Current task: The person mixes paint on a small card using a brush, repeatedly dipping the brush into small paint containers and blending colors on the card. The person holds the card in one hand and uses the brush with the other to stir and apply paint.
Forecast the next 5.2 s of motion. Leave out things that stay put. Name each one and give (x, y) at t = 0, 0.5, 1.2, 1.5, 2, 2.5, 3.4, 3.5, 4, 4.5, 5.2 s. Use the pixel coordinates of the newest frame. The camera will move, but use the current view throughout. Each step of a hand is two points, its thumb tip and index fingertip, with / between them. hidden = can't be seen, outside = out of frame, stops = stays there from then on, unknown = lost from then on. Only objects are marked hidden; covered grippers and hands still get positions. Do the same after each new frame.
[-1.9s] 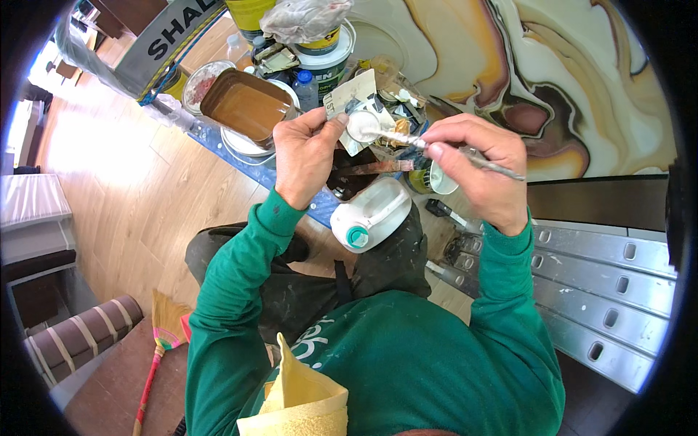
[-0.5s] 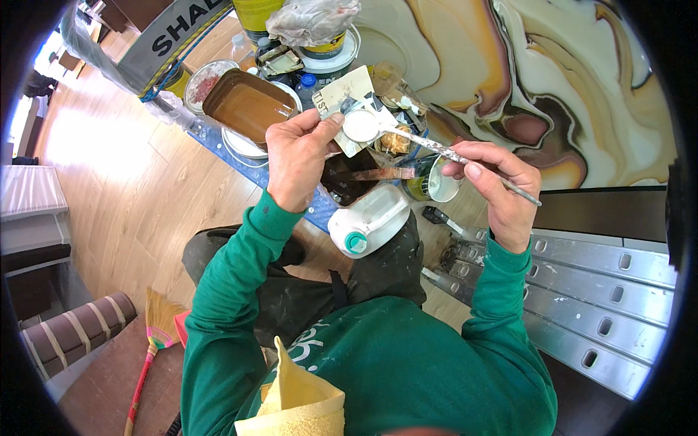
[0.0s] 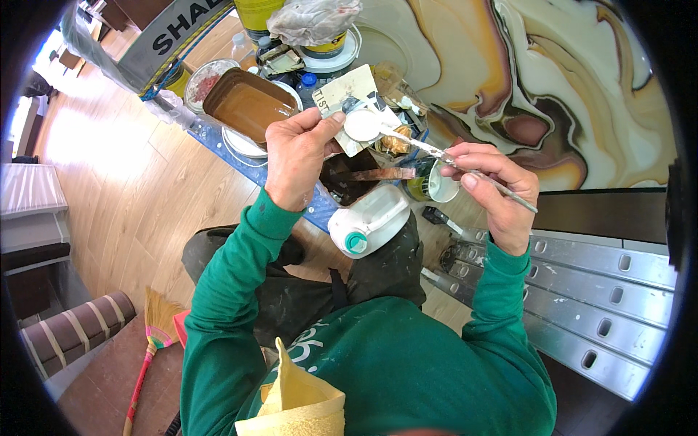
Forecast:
paint-stained card with white paint cap: (356, 110) (353, 111) (365, 121) (361, 115) (354, 107) (337, 105) (303, 100) (298, 101) (282, 104) stops
thin paintbrush: (454, 163) (461, 162) (461, 122) (458, 143) (461, 152) (489, 156) (408, 123) (383, 114) (360, 111) (357, 108) (367, 110)
small red lid: hidden hidden hidden hidden hidden (380, 115) (380, 115) (373, 115) hidden hidden (360, 134)
left hand: (340, 114)/(348, 116) (338, 115)/(344, 120) (355, 122)/(356, 134) (348, 121)/(355, 122) (339, 112)/(342, 123) (316, 116)/(321, 107) (281, 111)/(286, 94) (275, 111)/(279, 96) (258, 117)/(262, 97) stops
right hand: (466, 180)/(460, 160) (475, 179)/(465, 159) (453, 124)/(439, 119) (457, 143)/(444, 133) (470, 154)/(459, 138) (498, 154)/(482, 146) (393, 119)/(397, 128) (374, 117)/(380, 121) (353, 113)/(356, 112) (351, 113)/(354, 111) (365, 125)/(360, 122)

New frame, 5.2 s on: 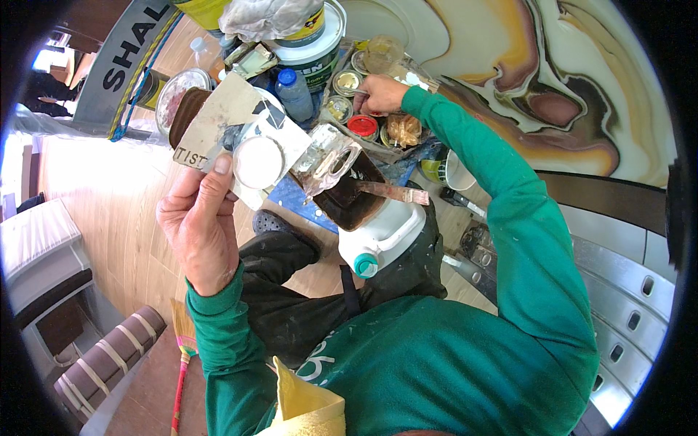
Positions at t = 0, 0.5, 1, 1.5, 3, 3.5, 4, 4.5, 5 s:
paint-stained card with white paint cap: (242, 141) (242, 140) (247, 140) (248, 141) (248, 138) (252, 129) (262, 122) (244, 128) (241, 126)
thin paintbrush: (366, 94) (369, 92) (379, 82) (382, 84) (392, 56) (412, 48) (415, 51) (418, 42) (393, 69)
small red lid: (362, 124) (363, 122) (373, 102) hidden hidden hidden hidden hidden hidden
small red lid: (362, 129) (363, 126) (373, 107) hidden hidden hidden hidden hidden hidden
round brown cardboard piece: (383, 53) (383, 53) (383, 53) (383, 53) (383, 53) (379, 59) (386, 71) (386, 59) (381, 55)
left hand: (215, 169)/(217, 142) (215, 169)/(217, 141) (221, 168)/(221, 139) (220, 170)/(223, 143) (222, 165)/(226, 144) (228, 154)/(234, 153) (241, 144)/(248, 139) (220, 152)/(227, 134) (216, 152)/(222, 128)
right hand: (367, 112)/(360, 108) (366, 109)/(359, 104) (377, 87)/(372, 77) (383, 93)/(378, 85) (385, 67)/(394, 62) (399, 56)/(408, 61) (404, 65)/(411, 70) (402, 50)/(410, 58) (383, 81)/(385, 73)

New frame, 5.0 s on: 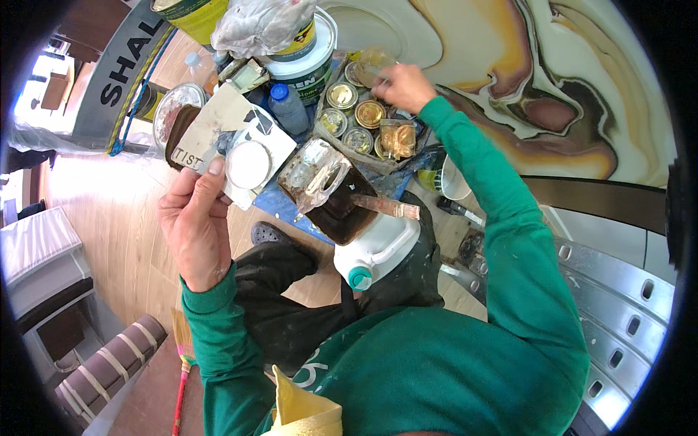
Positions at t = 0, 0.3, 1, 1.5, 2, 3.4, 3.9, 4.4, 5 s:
paint-stained card with white paint cap: (232, 145) (233, 150) (232, 151) (230, 150) (229, 147) (231, 147) (232, 147) (253, 133) (242, 143)
thin paintbrush: (386, 80) (346, 90) (344, 81) (346, 79) (347, 112) (377, 101) (385, 95) (417, 100) (399, 105)
small paint tin lid: (341, 95) (341, 95) (339, 96) (341, 96) hidden (340, 120) stops
left hand: (209, 171)/(214, 146) (209, 177)/(213, 152) (213, 174)/(220, 162) (207, 172)/(213, 152) (206, 171)/(214, 155) (207, 172)/(211, 152) (208, 171)/(214, 156) (235, 149)/(241, 146) (219, 166)/(225, 151)
right hand: (376, 92)/(378, 84) (349, 105)/(349, 88) (348, 105)/(350, 71) (348, 102)/(354, 72) (355, 116)/(353, 108) (355, 102)/(361, 111) (365, 90)/(366, 100) (448, 81)/(429, 96) (391, 99)/(385, 105)

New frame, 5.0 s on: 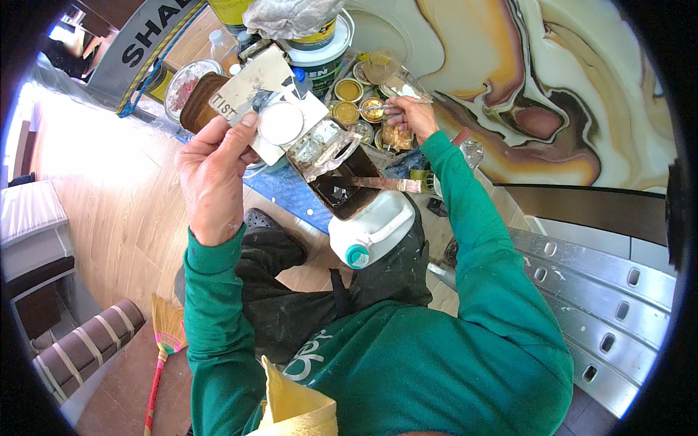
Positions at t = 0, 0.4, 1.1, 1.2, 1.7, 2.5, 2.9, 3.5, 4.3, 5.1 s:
paint-stained card with white paint cap: (268, 105) (269, 105) (265, 105) (265, 105) (272, 103) (324, 112) (329, 123) (328, 131) (322, 127) (329, 125)
thin paintbrush: (400, 105) (399, 107) (396, 109) (396, 109) (400, 110) (442, 99) (422, 96) stops
left hand: (244, 122)/(250, 111) (244, 122)/(251, 110) (240, 123)/(247, 111) (240, 122)/(247, 110) (250, 119)/(256, 116) (305, 118)/(311, 128) (304, 129)/(316, 124) (307, 133)/(302, 152) (298, 131)/(308, 128) (300, 131)/(316, 121)
right hand: (394, 98)/(387, 103) (389, 101)/(383, 105) (387, 105)/(383, 109) (387, 105)/(383, 109) (390, 106)/(385, 109) (480, 101)/(463, 98) (465, 85)/(444, 88) (456, 79)/(437, 87) (466, 104)/(451, 91) (463, 111)/(457, 98)

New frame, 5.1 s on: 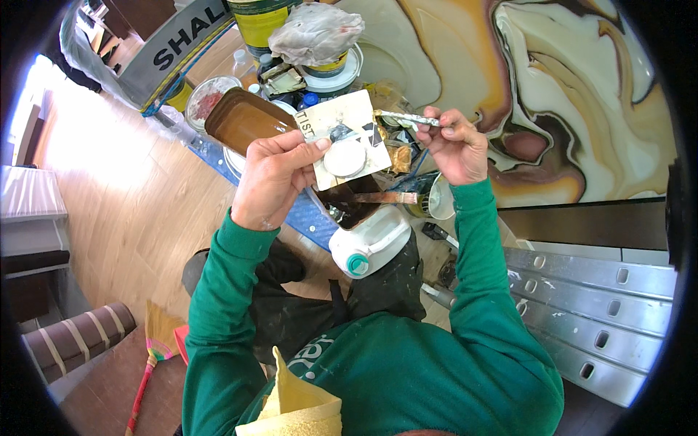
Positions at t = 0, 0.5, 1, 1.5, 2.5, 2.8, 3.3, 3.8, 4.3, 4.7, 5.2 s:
thin paintbrush: (416, 119) (437, 151) (434, 154) (424, 152) (413, 161) (416, 161) (415, 158) (419, 158) (413, 161) (422, 152) (422, 155)
left hand: (319, 142)/(331, 136) (326, 134)/(325, 147) (330, 138)/(321, 157) (327, 135)/(320, 147) (324, 135)/(324, 140) (325, 133)/(326, 137) (323, 133)/(325, 133) (313, 139)/(304, 154) (320, 140)/(322, 142) (323, 140)/(319, 156) (326, 140)/(320, 157)
right hand: (453, 133)/(448, 122) (445, 162)/(433, 143) (418, 166)/(405, 154) (412, 161)/(402, 149) (404, 164)/(395, 151) (405, 161)/(396, 150) (401, 161)/(391, 148) (404, 160)/(396, 149) (400, 159)/(390, 150) (402, 155)/(394, 147) (405, 161)/(400, 153)

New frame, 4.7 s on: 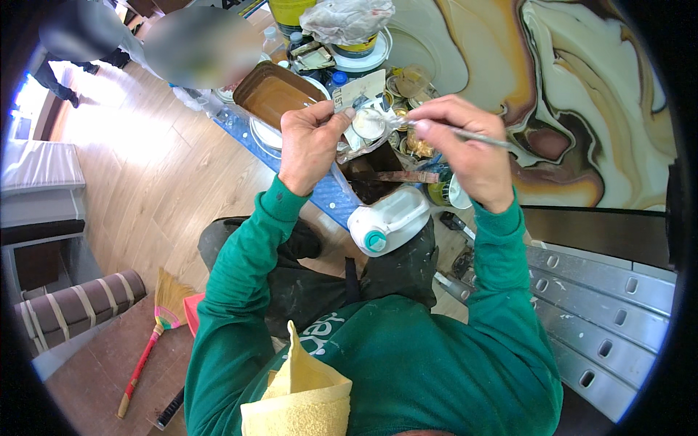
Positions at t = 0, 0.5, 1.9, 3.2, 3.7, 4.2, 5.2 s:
paint-stained card with white paint cap: (365, 110) (368, 112) (359, 114) (326, 202) (301, 206) (302, 194) (316, 188)
thin paintbrush: (445, 129) (445, 132) (448, 142) (424, 266) (414, 260) (424, 257) (444, 251)
left hand: (350, 114)/(345, 128) (353, 114)/(346, 130) (343, 123)/(348, 117) (305, 214)/(315, 207) (284, 213)/(294, 210) (283, 204)/(293, 203) (297, 198)/(307, 193)
right hand: (426, 130)/(419, 123) (429, 136)/(424, 129) (453, 132)/(432, 135) (428, 273)/(417, 256) (414, 270)/(404, 256) (424, 270)/(415, 256) (437, 265)/(431, 253)

